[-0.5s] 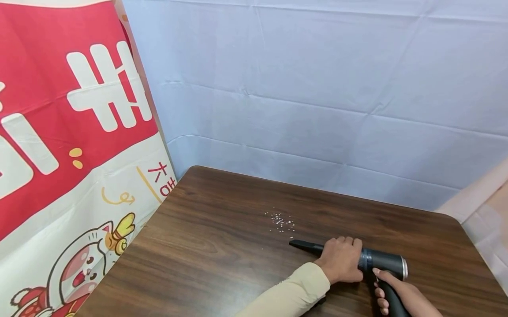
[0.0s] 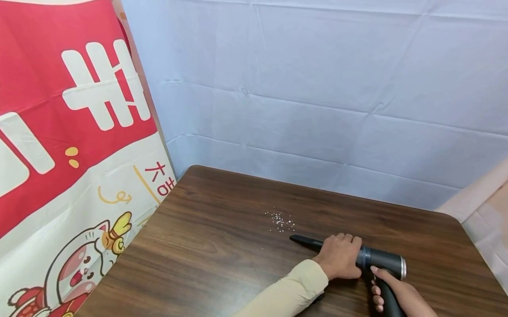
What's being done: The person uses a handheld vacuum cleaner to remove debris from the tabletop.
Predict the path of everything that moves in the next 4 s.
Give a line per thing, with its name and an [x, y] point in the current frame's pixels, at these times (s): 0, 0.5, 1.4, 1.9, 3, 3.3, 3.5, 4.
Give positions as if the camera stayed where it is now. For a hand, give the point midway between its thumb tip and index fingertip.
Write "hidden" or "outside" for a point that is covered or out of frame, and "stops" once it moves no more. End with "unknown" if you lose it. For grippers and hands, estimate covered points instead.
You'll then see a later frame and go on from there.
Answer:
black handheld vacuum cleaner: [364, 258] [357, 253] [352, 247] [350, 245] [346, 242] stops
left hand: [363, 256] [358, 250] [353, 246] [351, 244] [348, 240] stops
right hand: [374, 275] [366, 269] [358, 262] [356, 259] [352, 255] stops

